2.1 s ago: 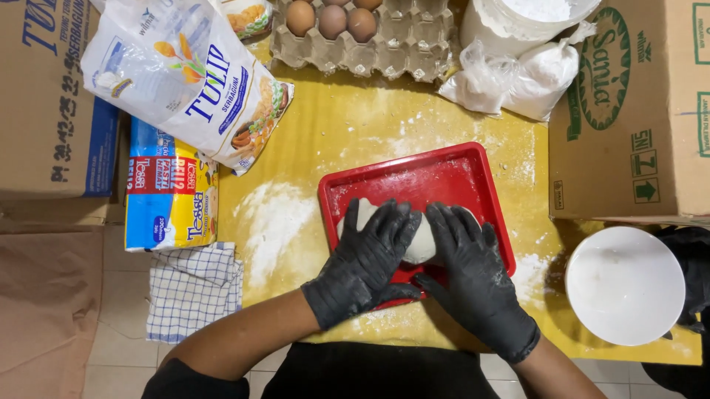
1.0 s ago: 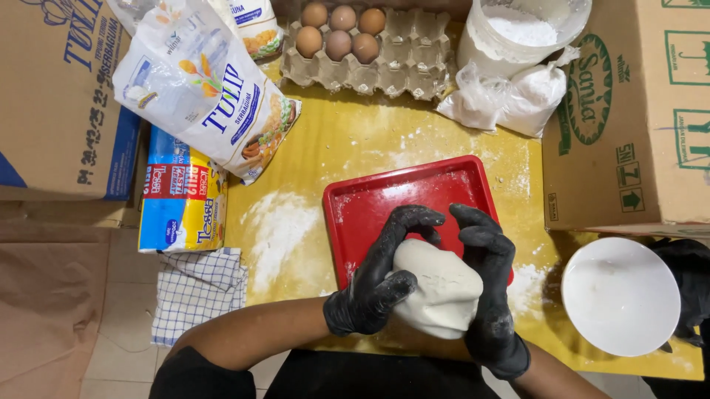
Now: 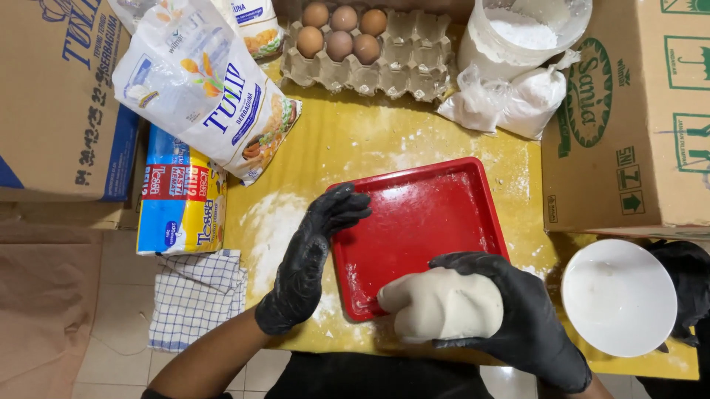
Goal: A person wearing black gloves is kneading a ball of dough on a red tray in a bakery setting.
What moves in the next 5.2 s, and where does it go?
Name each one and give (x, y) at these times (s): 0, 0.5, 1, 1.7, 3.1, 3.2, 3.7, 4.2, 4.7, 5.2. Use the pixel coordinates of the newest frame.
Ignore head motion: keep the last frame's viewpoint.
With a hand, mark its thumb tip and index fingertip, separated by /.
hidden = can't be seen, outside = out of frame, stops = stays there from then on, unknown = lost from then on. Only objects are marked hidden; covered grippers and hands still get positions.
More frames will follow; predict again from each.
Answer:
white dough ball: (444, 305) (412, 252) (421, 243) (421, 235) (422, 248) (420, 247) (419, 245) (421, 241) (419, 237) (415, 231)
left hand: (323, 240)/(348, 188) (402, 320)/(405, 249) (409, 270)/(402, 234) (419, 263)/(403, 197) (404, 251)/(417, 222) (409, 244)/(422, 224) (392, 289)/(407, 207) (399, 275)/(405, 202) (407, 241)/(405, 207) (411, 268)/(411, 200)
right hand: (442, 333)/(453, 277) (413, 275)/(418, 261) (418, 269)/(439, 232) (416, 263)/(442, 204) (424, 255)/(426, 225) (426, 251)/(426, 223) (442, 283)/(440, 212) (436, 277)/(438, 203) (442, 253)/(446, 214) (411, 265)/(420, 192)

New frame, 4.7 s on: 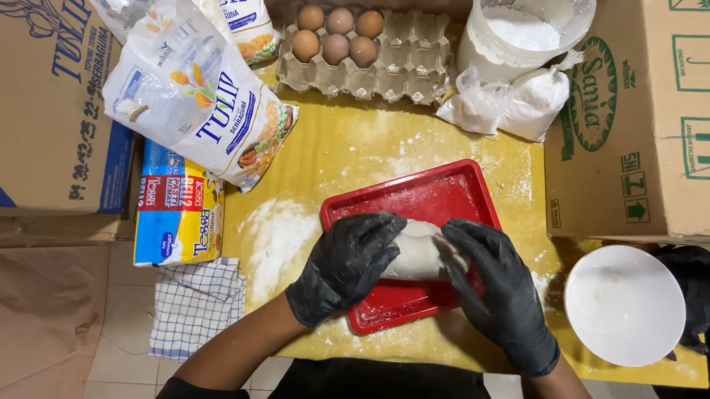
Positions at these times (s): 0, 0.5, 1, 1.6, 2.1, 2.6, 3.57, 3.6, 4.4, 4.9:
white dough ball: (417, 250) (415, 241) (417, 242) (421, 248) (419, 231) (432, 266) (408, 301) (409, 296) (419, 265) (418, 254)
left hand: (405, 254)/(402, 220) (411, 278)/(410, 210) (410, 249)/(408, 212) (412, 291)/(415, 220) (415, 261)/(413, 203) (426, 306)/(424, 226) (394, 303)/(391, 187) (391, 308)/(387, 191) (413, 293)/(413, 255) (406, 290)/(398, 224)
right hand: (440, 267)/(444, 227) (410, 276)/(419, 202) (412, 267)/(417, 212) (425, 281)/(427, 213) (409, 265)/(415, 200) (452, 302)/(440, 224) (410, 323)/(425, 287) (414, 317)/(430, 285) (413, 290)/(427, 246) (416, 290)/(436, 214)

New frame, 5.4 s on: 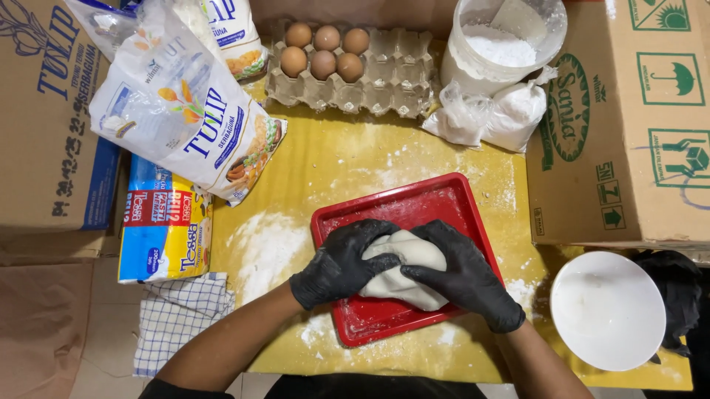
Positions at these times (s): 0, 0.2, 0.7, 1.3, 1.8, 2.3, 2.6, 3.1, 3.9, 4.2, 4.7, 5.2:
white dough ball: (405, 268) (404, 270) (407, 274) (409, 263) (408, 266) (408, 258) (411, 253) (410, 263) (409, 252) (415, 242) (426, 290) (405, 304)
left hand: (398, 258)/(395, 228) (394, 255)/(398, 232) (399, 313)/(396, 240) (404, 281)/(402, 229) (400, 301)/(394, 235) (403, 306)/(408, 226) (411, 276)/(411, 222) (405, 300)/(413, 238) (405, 302)/(416, 219) (416, 278)/(418, 202) (405, 281)/(411, 221) (387, 286)/(399, 285)
right hand: (400, 272)/(404, 236) (408, 272)/(408, 238) (410, 310)/(419, 239) (406, 302)/(414, 222) (406, 303)/(414, 224) (400, 295)/(420, 224) (413, 287)/(414, 221) (414, 295)/(413, 244) (401, 287)/(414, 224) (407, 279)/(423, 217) (457, 285)/(445, 229) (404, 352)/(416, 239)

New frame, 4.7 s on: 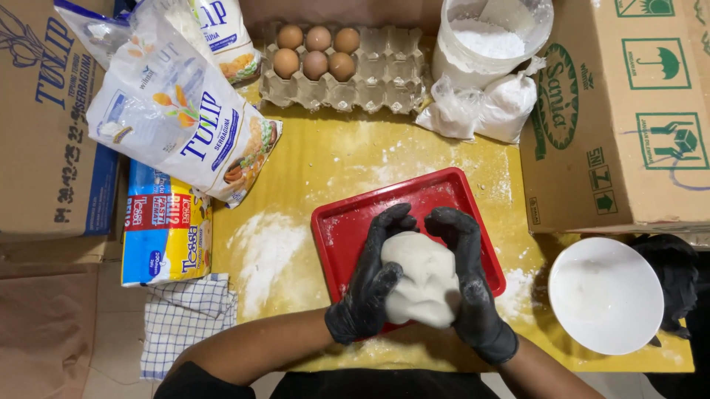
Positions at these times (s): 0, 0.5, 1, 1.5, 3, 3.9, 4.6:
white dough ball: (419, 278) (403, 297) (401, 258) stops
left hand: (398, 270)/(403, 212) (387, 281)/(398, 280) (391, 340)/(389, 224) (407, 291)/(399, 257) (405, 274)/(398, 221) (384, 299)/(393, 236) (398, 282)/(397, 248)
right hand: (449, 272)/(436, 219) (400, 339)/(408, 229) (419, 277)/(422, 273) (405, 278)/(410, 256) (410, 267)/(415, 230) (411, 291)/(408, 237) (417, 281)/(413, 245)

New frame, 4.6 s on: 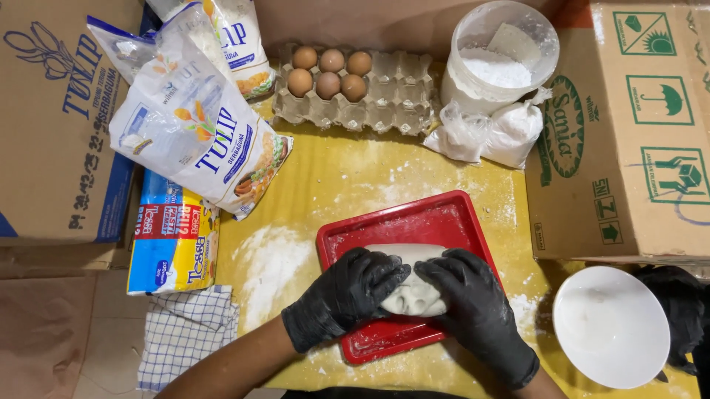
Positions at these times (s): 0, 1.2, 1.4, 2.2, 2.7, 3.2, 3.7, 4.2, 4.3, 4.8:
white dough ball: (412, 279) (418, 272) (415, 273) (409, 261) (420, 271) (432, 314) (405, 319) (442, 296) (434, 292) (413, 274)
left hand: (404, 304)/(404, 269) (419, 280)/(397, 256) (414, 262)/(401, 246) (404, 320)/(402, 235) (413, 300)/(412, 261) (417, 314)/(429, 262) (403, 290)/(430, 273) (326, 250)/(354, 233) (332, 263)/(351, 244) (409, 311)/(407, 264)
right hand: (422, 304)/(420, 267) (421, 280)/(423, 250) (423, 270)/(425, 251) (409, 308)/(420, 227) (416, 313)/(423, 263) (482, 301)/(454, 242) (397, 378)/(414, 253) (455, 331)/(466, 315) (443, 323)/(442, 325) (410, 304)/(423, 272)

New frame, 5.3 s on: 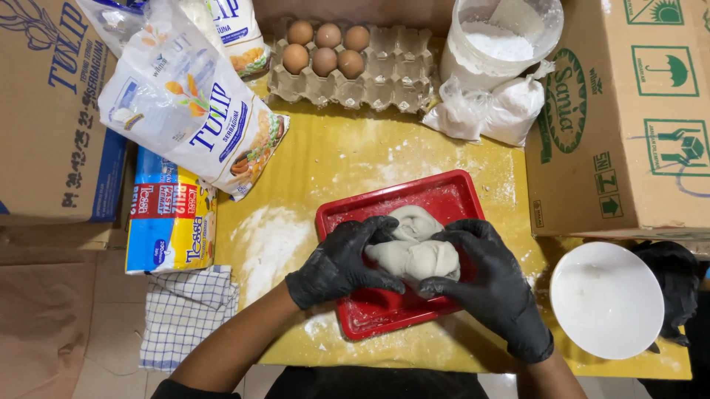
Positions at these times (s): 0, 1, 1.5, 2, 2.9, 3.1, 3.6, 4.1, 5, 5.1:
white dough ball: (415, 248) (414, 257) (417, 261) (410, 263) (412, 261) (416, 263) (406, 263) (411, 259) (409, 247) (412, 249)
left hand: (404, 287)/(394, 224) (406, 283)/(407, 215) (403, 276)/(404, 225) (410, 286)/(409, 244) (395, 265)/(405, 230) (396, 275)/(406, 235) (381, 263)/(398, 253) (393, 278)/(394, 243) (406, 230)/(403, 211) (401, 234)/(400, 212)
right hand: (420, 284)/(434, 236) (418, 283)/(418, 230) (419, 288)/(419, 234) (416, 276)/(414, 236) (419, 280)/(421, 230) (428, 284)/(424, 238) (417, 284)/(416, 262) (422, 308)/(428, 246) (424, 237)/(425, 204) (428, 240)/(436, 202)

